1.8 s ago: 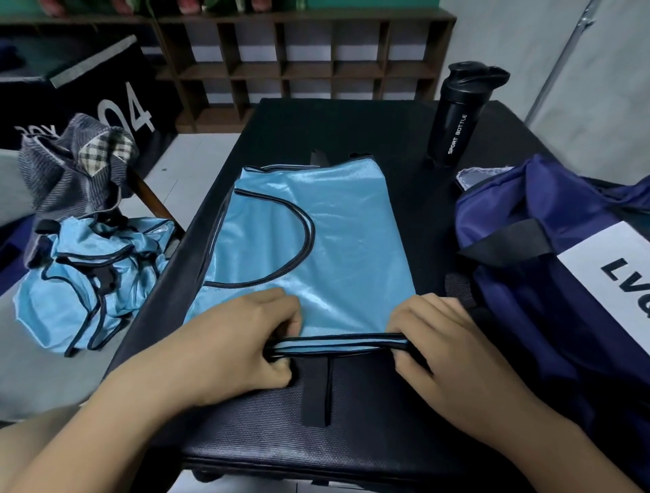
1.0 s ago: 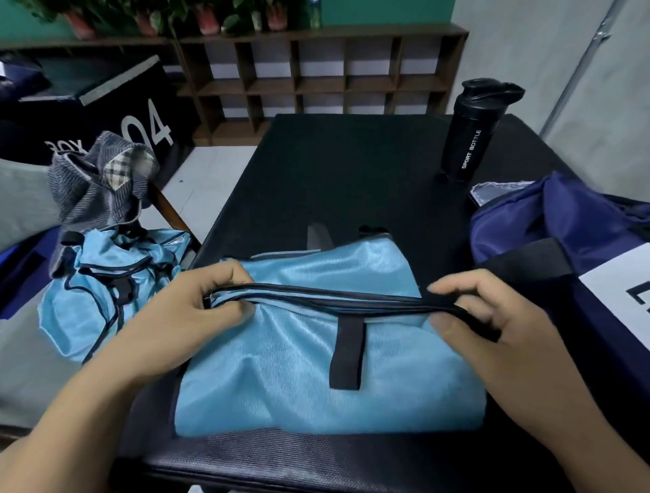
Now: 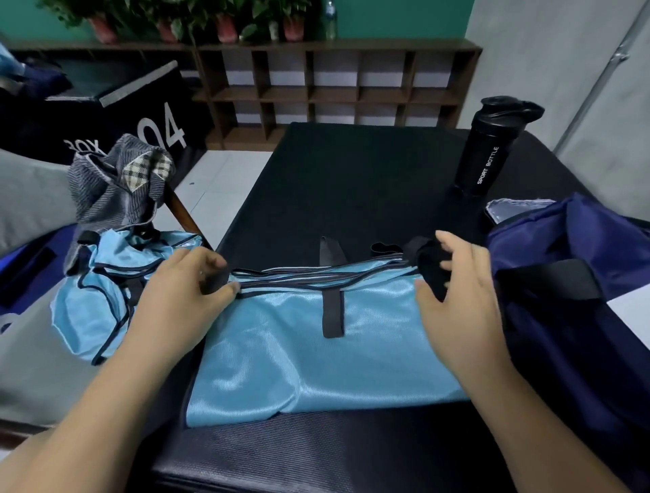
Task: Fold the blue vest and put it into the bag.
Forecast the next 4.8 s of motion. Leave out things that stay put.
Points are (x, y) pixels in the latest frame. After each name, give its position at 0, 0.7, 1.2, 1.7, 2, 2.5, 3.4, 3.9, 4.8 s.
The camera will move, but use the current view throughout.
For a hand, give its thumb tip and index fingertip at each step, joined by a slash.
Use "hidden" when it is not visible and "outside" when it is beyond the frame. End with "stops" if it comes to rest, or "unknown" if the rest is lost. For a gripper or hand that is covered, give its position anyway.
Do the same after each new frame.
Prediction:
light blue vest with black trim: (325, 344) (330, 337) (335, 338) (318, 341) (309, 341) (304, 338) (348, 334) (358, 325) (345, 325)
left hand: (239, 286)/(226, 273) (333, 343)/(339, 308) (336, 338)/(346, 303) (289, 306)/(285, 264) (232, 292)/(210, 290) (223, 306)/(200, 316) (353, 313)/(347, 275) (368, 328)/(373, 279) (329, 415)/(336, 372)
right hand: (422, 285)/(436, 239) (363, 323)/(351, 284) (354, 318)/(360, 273) (366, 320)/(362, 277) (382, 311)/(379, 270) (386, 311)/(378, 273) (371, 321)/(371, 279) (382, 307)/(385, 269) (362, 309)/(366, 265)

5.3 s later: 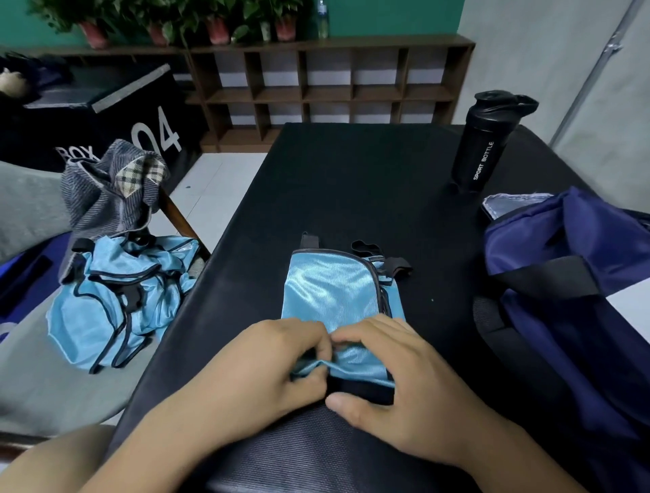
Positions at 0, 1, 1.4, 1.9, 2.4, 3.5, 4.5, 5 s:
light blue vest with black trim: (340, 310) (359, 339) (358, 343) (358, 340) (460, 393) outside outside outside
left hand: (328, 376)/(325, 369) (315, 298)/(312, 305) (315, 306)/(300, 312) (324, 302)/(313, 299) (406, 321)/(392, 291) outside outside (499, 343)/(518, 305)
right hand: (331, 397)/(332, 347) (401, 301)/(407, 313) (397, 315)/(402, 307) (403, 312)/(391, 292) (401, 365)/(393, 238) outside outside/(628, 296) outside

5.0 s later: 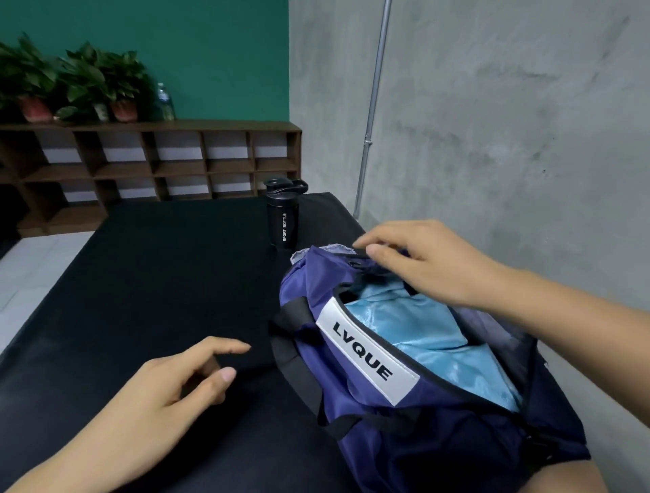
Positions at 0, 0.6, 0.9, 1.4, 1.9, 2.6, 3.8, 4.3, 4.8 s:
light blue vest with black trim: outside outside outside outside outside outside (30, 305) (37, 327) (37, 322)
left hand: (230, 378)/(250, 344) (91, 372)/(99, 365) outside outside outside outside outside outside outside
right hand: (372, 247)/(358, 249) (92, 324)/(91, 312) outside/(2, 356) outside outside outside (173, 182)/(179, 189) (70, 335)/(83, 314) (93, 300)/(107, 301)

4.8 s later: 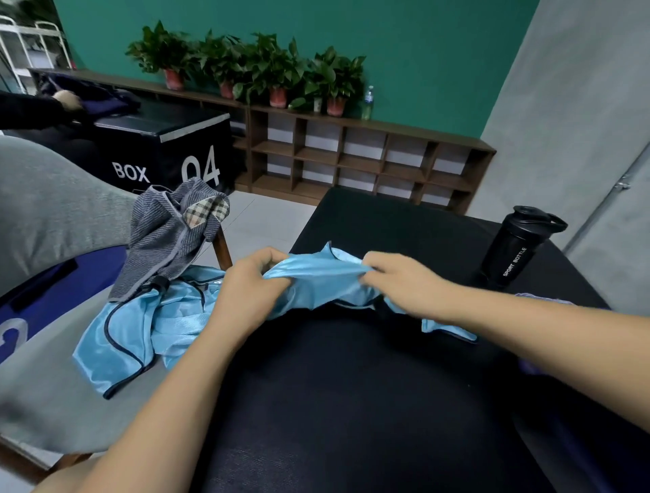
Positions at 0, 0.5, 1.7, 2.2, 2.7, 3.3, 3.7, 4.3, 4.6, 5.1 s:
light blue vest with black trim: (325, 282) (379, 256) (378, 308) (391, 308) (372, 318) (362, 323) (371, 331) hidden hidden hidden
left hand: (285, 280)/(294, 273) (276, 278)/(280, 272) (293, 327)/(290, 311) (294, 282)/(292, 286) (289, 278)/(284, 274) (280, 366)/(251, 360) (274, 309)/(260, 316) (303, 176)/(291, 116) (355, 92)/outside unknown
right hand: (366, 279)/(379, 285) (453, 190)/(456, 194) (418, 358)/(420, 346) (459, 276)/(458, 277) (467, 281)/(468, 277) (425, 345)/(451, 361) (446, 308)/(465, 307) outside outside unknown

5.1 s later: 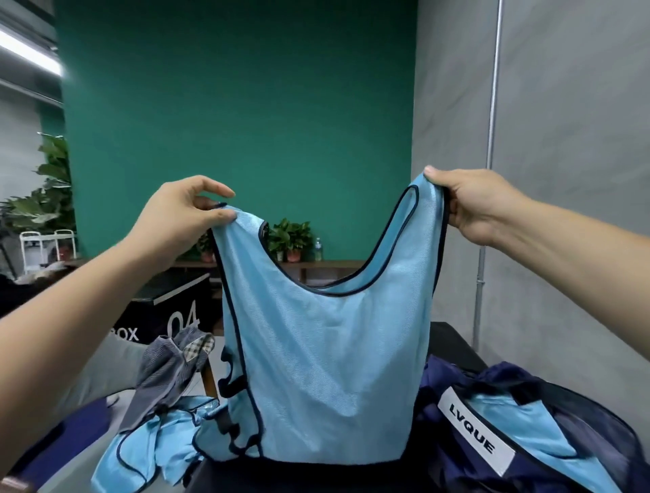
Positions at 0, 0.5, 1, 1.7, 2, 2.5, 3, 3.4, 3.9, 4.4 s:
light blue vest with black trim: (330, 361) (357, 358) (361, 340) (373, 338) (375, 342) (367, 336) (326, 391) (318, 422) (324, 438) (329, 431)
left hand: (237, 210)/(231, 197) (235, 169)/(227, 138) (227, 143)/(228, 124) (232, 132)/(234, 131) (239, 134)/(244, 141) (224, 111)/(230, 127) (256, 236)/(252, 250) (262, 292)/(259, 299) (271, 337)/(268, 338) (281, 326)/(278, 326)
right hand: (420, 171)/(424, 178) (447, 138)/(441, 140) (466, 117)/(467, 104) (477, 118)/(499, 105) (475, 120)/(504, 107) (488, 80)/(504, 87) (389, 232)/(395, 233) (366, 297)/(368, 293) (379, 330)/(378, 327) (380, 315)/(377, 312)

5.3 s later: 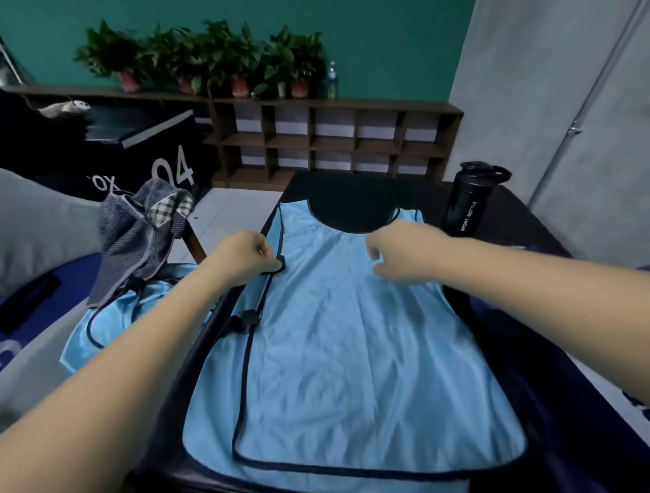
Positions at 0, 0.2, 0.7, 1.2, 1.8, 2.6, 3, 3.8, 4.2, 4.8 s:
light blue vest with black trim: (350, 341) (350, 341) (355, 341) (350, 347) (342, 352) (343, 346) (347, 345) (340, 343) stops
left hand: (278, 263)/(268, 264) (275, 289)/(265, 287) (272, 318)/(248, 309) (272, 327)/(227, 340) (244, 349)/(216, 364) (218, 334)/(202, 344) (221, 308)/(216, 304) (267, 275)/(247, 279) (243, 272)/(224, 278) (275, 249)/(257, 252)
right hand: (383, 263)/(381, 259) (362, 329)/(363, 323) (235, 469)/(261, 442) (230, 424)/(249, 434) (183, 426)/(193, 430) (182, 435)/(193, 439) (170, 446)/(184, 440) (406, 454)/(417, 437) (422, 433)/(430, 444) (423, 441)/(431, 444)

